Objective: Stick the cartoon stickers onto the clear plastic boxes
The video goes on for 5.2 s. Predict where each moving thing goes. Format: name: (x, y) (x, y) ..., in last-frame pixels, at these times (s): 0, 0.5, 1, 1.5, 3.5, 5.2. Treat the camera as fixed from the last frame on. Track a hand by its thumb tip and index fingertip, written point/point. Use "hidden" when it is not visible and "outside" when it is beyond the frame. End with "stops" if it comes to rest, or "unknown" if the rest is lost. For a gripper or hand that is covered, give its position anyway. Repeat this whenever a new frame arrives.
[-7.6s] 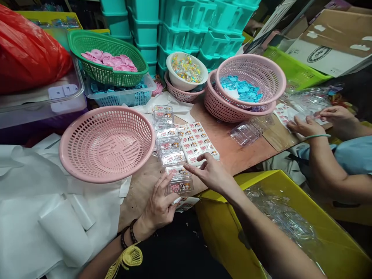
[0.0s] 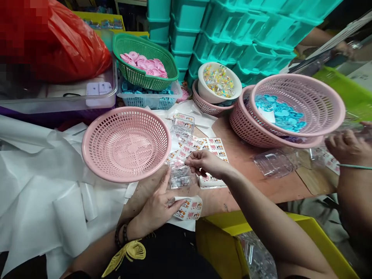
cartoon sticker sheet with white backing: (187, 209) (187, 209) (187, 209) (188, 207) (209, 236) (172, 228)
left hand: (180, 201)/(184, 193) (180, 201)/(185, 193) (180, 200)/(184, 192) (181, 196)/(187, 190) (208, 224)/(198, 213) (164, 218)/(165, 215)
right hand: (179, 164)/(189, 165) (179, 165)/(190, 165) (178, 165)/(190, 165) (177, 166)/(187, 167) outside (169, 179)/(173, 183)

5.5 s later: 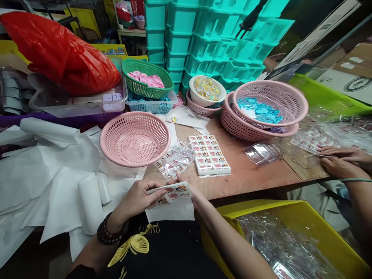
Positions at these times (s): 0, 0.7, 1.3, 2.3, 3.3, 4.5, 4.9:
cartoon sticker sheet with white backing: (171, 199) (170, 210) (173, 206) (185, 197) (183, 211) stops
clear plastic box: (176, 161) (176, 161) (176, 161) (176, 161) (183, 188) (178, 187) (178, 187)
left hand: (167, 190)/(167, 193) (173, 200)/(167, 204) (167, 197)/(169, 197) (179, 191)/(177, 189) (177, 203)/(183, 201) (177, 203)/(185, 199) (177, 203)/(186, 199)
right hand: (176, 171)/(172, 184) (189, 196)/(187, 200) (189, 192)/(188, 189) (206, 184)/(207, 187) (183, 182)/(190, 183) (177, 184)/(186, 184) (177, 184)/(186, 183)

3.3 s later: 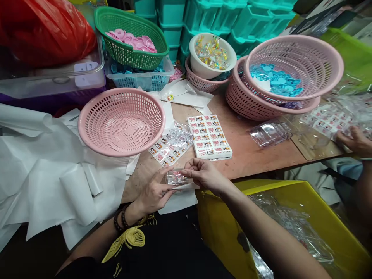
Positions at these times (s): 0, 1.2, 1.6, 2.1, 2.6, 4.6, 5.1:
cartoon sticker sheet with white backing: (179, 198) (179, 197) (179, 197) (179, 197) (177, 200) (183, 193) (180, 187)
left hand: (173, 189)/(180, 188) (173, 190)/(182, 186) (173, 190)/(182, 186) (173, 189)/(181, 185) (173, 188)/(178, 188) (182, 190)/(176, 184) unknown
right hand: (179, 170)/(187, 170) (172, 172)/(182, 171) (172, 172)/(182, 170) (174, 174)/(181, 169) (181, 180)/(176, 166) (357, 244)/(345, 238) (274, 137)/(295, 123)

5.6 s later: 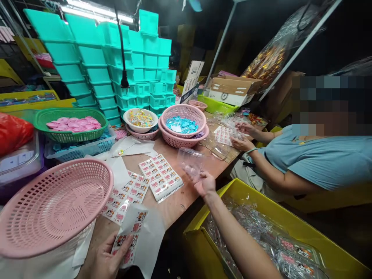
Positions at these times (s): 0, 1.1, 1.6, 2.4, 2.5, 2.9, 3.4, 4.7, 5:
cartoon sticker sheet with white backing: (138, 236) (122, 265) (126, 265) (132, 258) (139, 244) (142, 224) (143, 224) (135, 234) (136, 238)
clear plastic box: (191, 163) (139, 197) (139, 197) (139, 197) (139, 197) (138, 193) (139, 193) (135, 194) (135, 194)
left hand: (131, 233)/(131, 231) (112, 254)/(112, 233) (120, 241)/(119, 235) (134, 230)/(138, 231) (133, 228)/(136, 228) (138, 217)/(140, 214) (139, 218)/(140, 216) (131, 224)/(132, 222) (136, 229)/(137, 224)
right hand: (198, 172)/(192, 163) (122, 243)/(133, 235) (135, 235)/(144, 232) (147, 235)/(146, 236) (149, 198)/(150, 198) (129, 185)/(138, 181) (132, 182)/(137, 182) (143, 215)/(144, 216) (145, 218)/(148, 218)

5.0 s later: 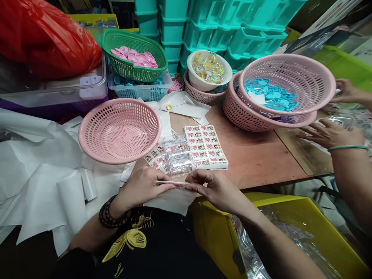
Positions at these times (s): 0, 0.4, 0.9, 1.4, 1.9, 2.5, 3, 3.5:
cartoon sticker sheet with white backing: (172, 195) (172, 200) (172, 185) (182, 182) (183, 180) (181, 184) (177, 191) (173, 193)
clear plastic box: (178, 158) (178, 158) (178, 158) (178, 151) (178, 150) (179, 150) (178, 155) (178, 155)
left hand: (173, 187)/(174, 183) (172, 184)/(169, 189) (174, 175)/(168, 180) (178, 169)/(176, 169) (179, 168)/(178, 169) (178, 168)/(175, 170) (174, 180)/(174, 181) (176, 189)/(178, 187)
right hand: (185, 184)/(187, 185) (188, 181)/(190, 183) (205, 147)/(204, 146) (176, 136)/(180, 137) (176, 136)/(178, 136) (180, 139)/(182, 125) (183, 190)/(184, 173) (190, 181)/(188, 182)

